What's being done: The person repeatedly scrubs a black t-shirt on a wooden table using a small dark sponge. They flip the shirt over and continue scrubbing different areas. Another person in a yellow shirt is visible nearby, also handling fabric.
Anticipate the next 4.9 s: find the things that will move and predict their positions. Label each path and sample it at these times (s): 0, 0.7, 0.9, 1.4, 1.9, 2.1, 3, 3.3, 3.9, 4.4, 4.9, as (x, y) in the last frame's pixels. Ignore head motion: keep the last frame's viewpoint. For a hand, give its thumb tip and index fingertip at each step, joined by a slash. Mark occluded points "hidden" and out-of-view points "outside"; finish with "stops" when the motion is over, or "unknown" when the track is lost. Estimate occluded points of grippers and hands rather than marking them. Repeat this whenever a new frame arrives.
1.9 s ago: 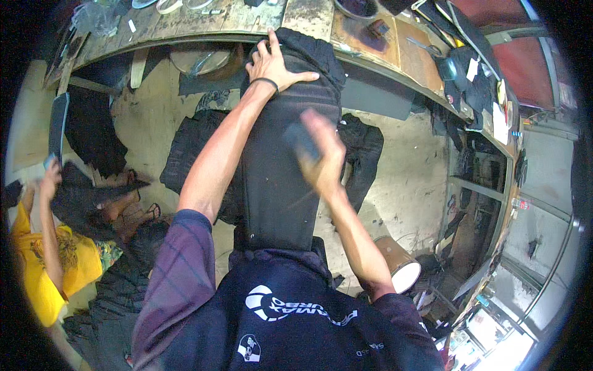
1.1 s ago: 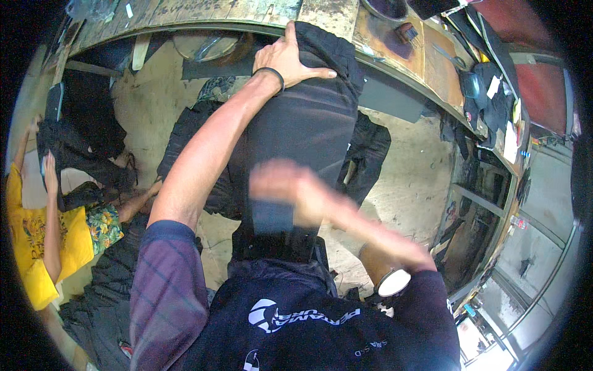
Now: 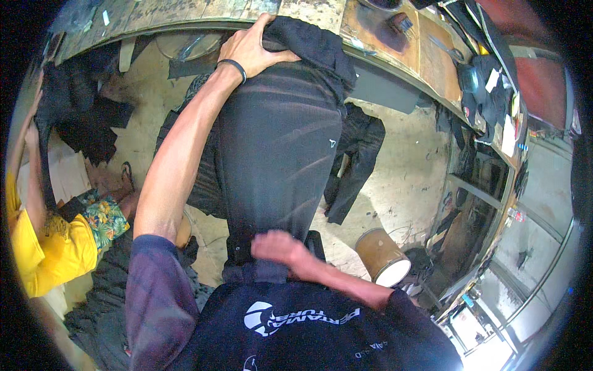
small dark sponge: (270, 270) (271, 258) (293, 180) (268, 237) (259, 162) (263, 269) (282, 245) (324, 151) (273, 245) (317, 217) (259, 267)
black jeans with faded streaks: (280, 144) (276, 147) (277, 139) (286, 131) (283, 151) (281, 155) (296, 151) (298, 154) (297, 156) (283, 158) (282, 190)
left hand: (296, 59)/(272, 19) (286, 53)/(266, 17) (289, 51)/(269, 15) (301, 51)/(271, 12) (300, 44)/(265, 11) (300, 44)/(267, 0) (320, 83)/(326, 51) (338, 106)/(333, 57) (332, 98)/(315, 46) (265, 258)/(244, 225) (298, 149)/(276, 81)
right hand: (276, 249)/(254, 241) (277, 246)/(256, 229) (291, 207)/(268, 187) (282, 218)/(252, 206) (272, 211)/(243, 190) (275, 264)/(247, 246) (282, 243)/(278, 216) (321, 158)/(331, 130) (277, 249)/(262, 228) (299, 214)/(323, 204) (277, 263)/(259, 247)

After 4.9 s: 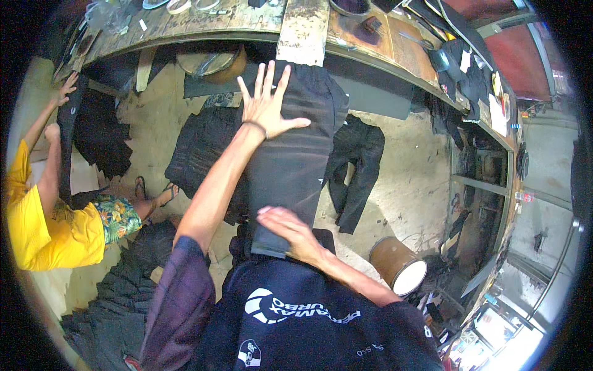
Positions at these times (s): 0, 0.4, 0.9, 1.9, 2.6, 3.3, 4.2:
small dark sponge: (271, 241) (267, 215) (282, 180) (270, 227) (347, 166) (332, 254) (397, 208)
black jeans with faded streaks: (290, 158) (297, 155) (296, 160) (305, 159) (281, 145) (287, 223) (362, 167)
left hand: (302, 122)/(281, 68) (308, 116)/(289, 57) (304, 114)/(284, 57) (315, 106)/(303, 55) (238, 115)/(237, 115) (268, 273)/(264, 250) (275, 163)/(272, 148)
right hand: (289, 239)/(270, 217) (282, 209)/(252, 191) (285, 215)/(261, 193) (276, 225)/(260, 197) (331, 162)/(351, 153) (323, 251)/(331, 241) (394, 202)/(403, 203)

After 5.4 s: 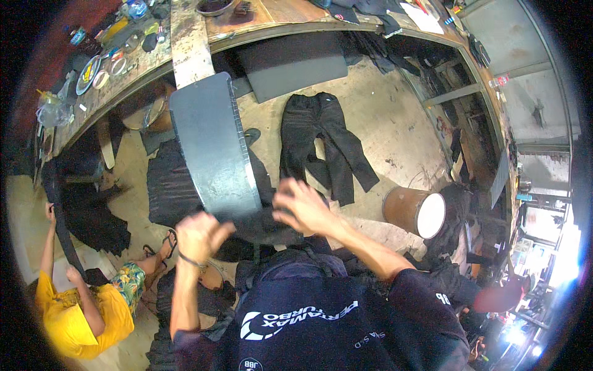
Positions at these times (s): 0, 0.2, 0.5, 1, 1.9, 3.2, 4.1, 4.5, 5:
small dark sponge: (320, 200) (303, 188) (275, 167) (245, 122) (252, 145) (213, 173) (225, 210) (232, 212) (218, 167)
black jeans with embroidered lettering: (255, 227) (240, 174) (234, 164) (224, 134) (221, 139) (226, 126) (235, 131) (236, 134) (229, 136)
left hand: (234, 225)/(215, 226) (209, 149)/(197, 141) (246, 159)/(226, 123) (209, 124)/(176, 112) (226, 95)/(209, 84) (215, 57)/(201, 54) (217, 55)/(199, 56) (216, 56)/(198, 57) (203, 62)/(184, 59)
right hand: (275, 209)/(275, 197) (245, 119)/(251, 100) (256, 167)/(264, 144) (226, 128)/(241, 102) (234, 144)/(251, 129) (228, 171)/(196, 153) (226, 190)/(205, 192) (233, 201)/(212, 204) (225, 155)/(199, 154)

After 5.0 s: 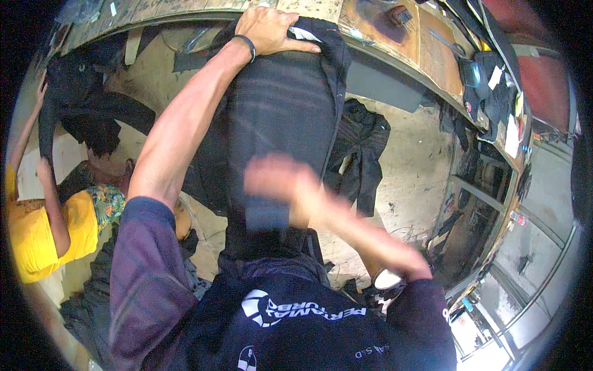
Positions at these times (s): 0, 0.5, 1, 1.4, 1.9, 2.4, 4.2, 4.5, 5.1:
small dark sponge: (267, 211) (290, 109) (278, 217) (278, 261) (271, 259) (264, 189) (257, 225) (257, 265) (289, 263)
black jeans with embroidered lettering: (280, 130) (277, 139) (280, 132) (278, 137) (290, 133) (296, 121) (282, 155) stops
left hand: (315, 52)/(288, 22) (314, 48)/(280, 21) (317, 44)/(282, 8) (320, 47)/(281, 22) (338, 48)/(309, 24) (335, 54)/(303, 31) (317, 132)/(310, 67) unknown
right hand: (279, 197)/(251, 184) (291, 139)/(269, 119) (281, 198)/(268, 179) (283, 252)/(266, 233) (270, 237)/(251, 229) (277, 234)/(249, 220) (263, 240)/(243, 221) (271, 257)/(247, 236) (279, 259)/(285, 238)

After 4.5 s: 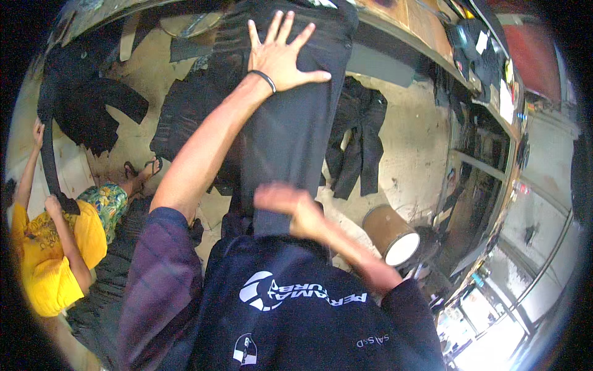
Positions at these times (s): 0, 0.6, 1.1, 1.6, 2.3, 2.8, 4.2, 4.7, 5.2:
small dark sponge: (271, 222) (303, 219) (319, 181) (342, 196) (275, 196) (321, 115) (240, 187) (263, 116) (260, 89)
black jeans with embroidered lettering: (289, 112) (289, 115) (280, 141) (285, 131) (288, 103) (282, 111) (279, 161) (282, 130) (278, 128)
right hand: (285, 214)/(260, 191) (293, 215)/(298, 191) (303, 182)/(309, 166) (325, 199)/(332, 189) (278, 185)/(257, 166) (313, 136)/(322, 109) (242, 195)/(244, 168) (280, 137)/(278, 99) (274, 106)/(272, 73)

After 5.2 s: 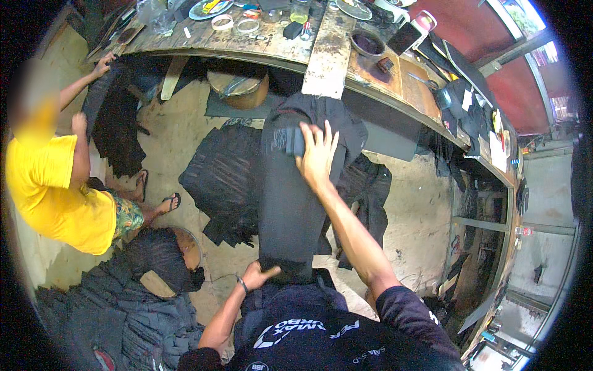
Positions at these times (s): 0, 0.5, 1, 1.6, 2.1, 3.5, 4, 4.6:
small dark sponge: (288, 141) (339, 149) (357, 112) (319, 181) (324, 210) (313, 203) (298, 239) (293, 240)
black jeans with embroidered lettering: (296, 181) (297, 177) (304, 156) (307, 153) stops
left hand: (278, 269)/(271, 260) (302, 168)/(277, 137) (327, 121)/(293, 78) (330, 108)/(297, 80) (327, 105)/(296, 83) (350, 103)/(333, 63) (360, 103)/(354, 65) (330, 132)/(343, 107)
right hand: (297, 158)/(300, 127) (334, 158)/(349, 134) (341, 124)/(354, 107) (320, 185)/(307, 161) (324, 205)/(309, 180) (305, 237)/(293, 218) (301, 231)/(287, 210) (298, 241)/(282, 216)

